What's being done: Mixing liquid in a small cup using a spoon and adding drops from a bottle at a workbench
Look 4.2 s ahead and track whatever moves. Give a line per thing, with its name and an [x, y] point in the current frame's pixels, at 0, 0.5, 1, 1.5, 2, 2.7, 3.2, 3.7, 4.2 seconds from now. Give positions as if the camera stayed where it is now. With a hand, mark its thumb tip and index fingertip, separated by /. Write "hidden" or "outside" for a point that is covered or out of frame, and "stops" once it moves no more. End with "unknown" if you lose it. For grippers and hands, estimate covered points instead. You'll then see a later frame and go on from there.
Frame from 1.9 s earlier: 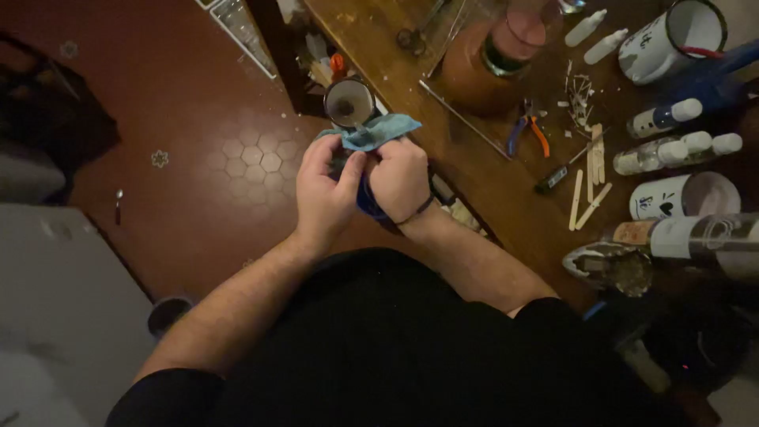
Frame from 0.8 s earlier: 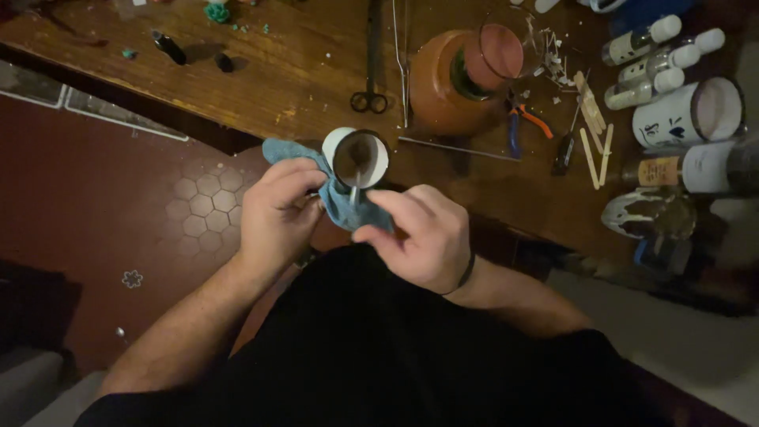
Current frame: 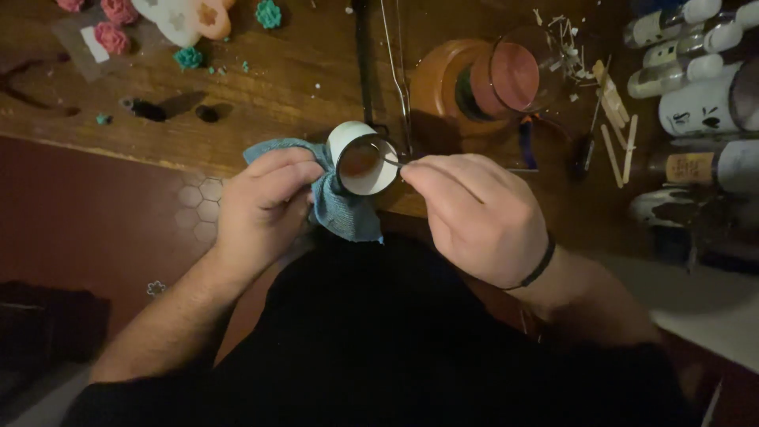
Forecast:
small white enamel cup: [363, 160] [328, 134] [312, 119] [318, 107] [332, 108] [324, 152] [304, 134] [311, 117] [314, 120]
blue cloth: [338, 204] [295, 174] [276, 160] [279, 148] [293, 148] [296, 188] [285, 180] [291, 173] [291, 172]
small metal spoon: [389, 160] [342, 128] [329, 127] [343, 110] [359, 100] [325, 156] [314, 138] [311, 115] [322, 104]
left hand: [315, 189]/[326, 174] [282, 142]/[288, 140] [263, 121]/[272, 119] [269, 107]/[275, 119] [283, 109]/[290, 118] [285, 161]/[289, 165] [275, 162]/[277, 153] [275, 146]/[283, 131] [274, 146]/[284, 131]
right hand: [423, 164]/[400, 169] [376, 129]/[345, 127] [358, 126]/[318, 121] [358, 108]/[323, 105] [392, 99]/[362, 92] [354, 154]/[329, 151] [329, 125]/[310, 128] [325, 104]/[307, 102] [334, 91]/[318, 88]

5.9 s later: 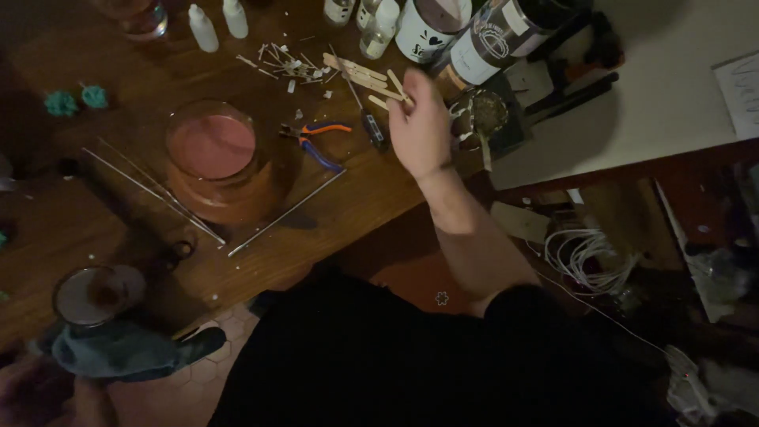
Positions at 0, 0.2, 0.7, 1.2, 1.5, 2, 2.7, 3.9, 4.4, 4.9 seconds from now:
small clear labelled bottle: [378, 33] [378, 33] [365, 27] [340, 79] [294, 253] [306, 231] [321, 204] hidden [334, 68] [334, 68]
small clear labelled bottle: [339, 11] [339, 11] [339, 11] [339, 11] [339, 11] [339, 11] [339, 11] hidden [123, 397] outside
right hand: [390, 100]/[406, 73] [377, 48]/[401, 8] [352, 39]/[372, 12] [341, 85]/[338, 53] [294, 265]/[256, 248] [225, 375]/[223, 361] [311, 219]/[303, 196] unknown

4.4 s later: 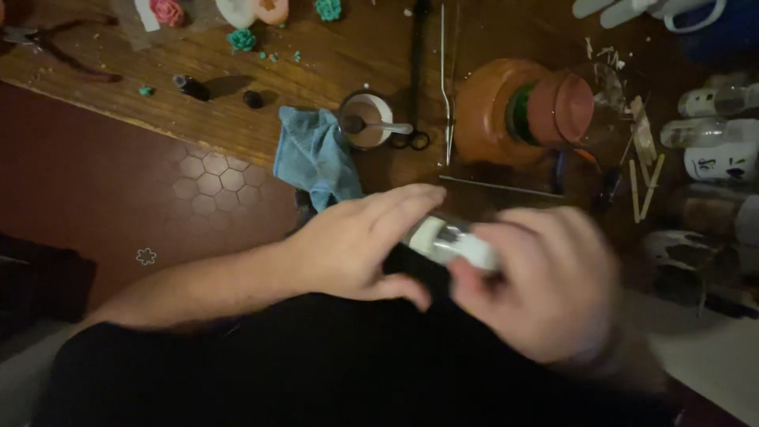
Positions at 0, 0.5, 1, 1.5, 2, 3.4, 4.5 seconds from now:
small clear labelled bottle: [444, 241] [378, 248] [335, 219] [314, 150] [316, 125] [316, 113] [344, 225]
white bottle cap: [478, 253] [424, 233] [369, 214] [500, 199] [500, 208] [495, 210] [451, 233]
left hand: [420, 293]/[434, 198] [390, 252]/[383, 239] [349, 231]/[353, 217] [323, 172]/[315, 123] [318, 142]/[301, 108] [308, 131]/[300, 97] [364, 236]/[374, 194]
right hand: [470, 255]/[490, 233] [379, 237]/[421, 244] [364, 233]/[360, 197] [473, 205]/[494, 187] [473, 212]/[495, 199] [471, 214]/[490, 198] [433, 231]/[441, 209]

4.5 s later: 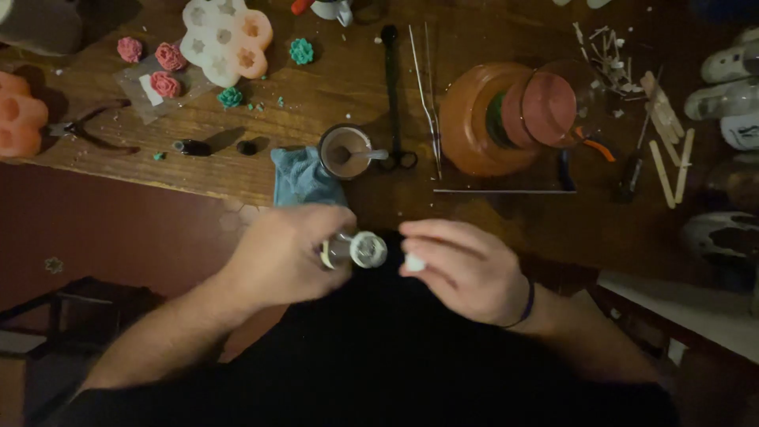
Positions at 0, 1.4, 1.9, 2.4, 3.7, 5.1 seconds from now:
small clear labelled bottle: [344, 250] hidden [700, 34] stops
small clear labelled bottle: [727, 64] [727, 64] [727, 64] [542, 132] [354, 220] [316, 161]
white bottle cap: [414, 260] hidden hidden hidden [755, 9] [755, 9]
white bottle cap: hidden hidden hidden [661, 189] [418, 229] [469, 216]
left hand: [350, 264]/[353, 223] [451, 272]/[458, 214] [401, 259]/[410, 216] [454, 296]/[441, 187] [344, 241]/[349, 204] [308, 167]/[294, 142]

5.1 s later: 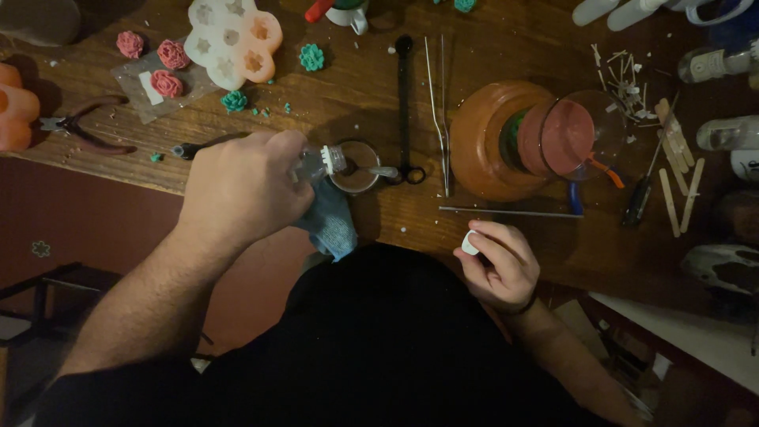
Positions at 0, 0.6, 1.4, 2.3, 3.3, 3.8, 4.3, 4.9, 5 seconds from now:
small clear labelled bottle: [314, 164] [313, 161] [313, 159] [345, 254] [473, 259] outside [738, 76] stops
small clear labelled bottle: outside outside outside outside outside outside outside outside [663, 62]
white bottle cap: [471, 242] [468, 243] [465, 243] [397, 268] [534, 277] [656, 182] outside stops
left hand: [306, 178]/[293, 152] [304, 177]/[294, 149] [297, 168]/[291, 153] [354, 287]/[372, 245] [452, 337]/[493, 256] [344, 236]/[333, 199] unknown
right hand: [456, 247]/[469, 235] [456, 247]/[468, 236] [455, 246]/[466, 236] [396, 285]/[397, 275] [576, 317]/[624, 353] outside outside outside outside

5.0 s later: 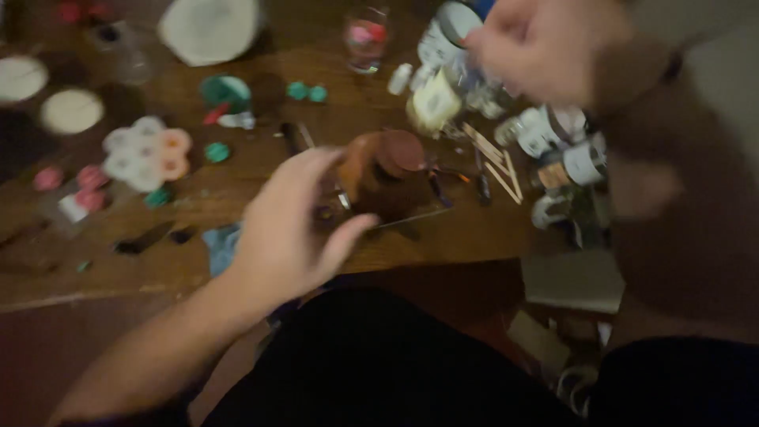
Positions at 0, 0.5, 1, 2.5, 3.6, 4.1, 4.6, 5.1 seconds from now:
small clear labelled bottle: [441, 97] [338, 159] [321, 191] [298, 290] [234, 252] [234, 243] [234, 241] [237, 237]
white bottle cap: hidden hidden hidden [270, 296] [407, 234] [401, 242] stops
left hand: [368, 221]/[335, 152] [331, 195]/[306, 152] [299, 233]/[292, 193] [295, 312]/[293, 285] [247, 257]/[233, 228] [238, 241]/[225, 216] [233, 238]/[221, 217] [224, 234]/[218, 221]
right hand: [477, 32]/[499, 79] [305, 130]/[364, 156] [314, 178]/[343, 202] [261, 324]/[259, 279] [399, 243]/[406, 229] [394, 250]/[401, 235] [392, 248]/[399, 233] [396, 253]/[400, 235]

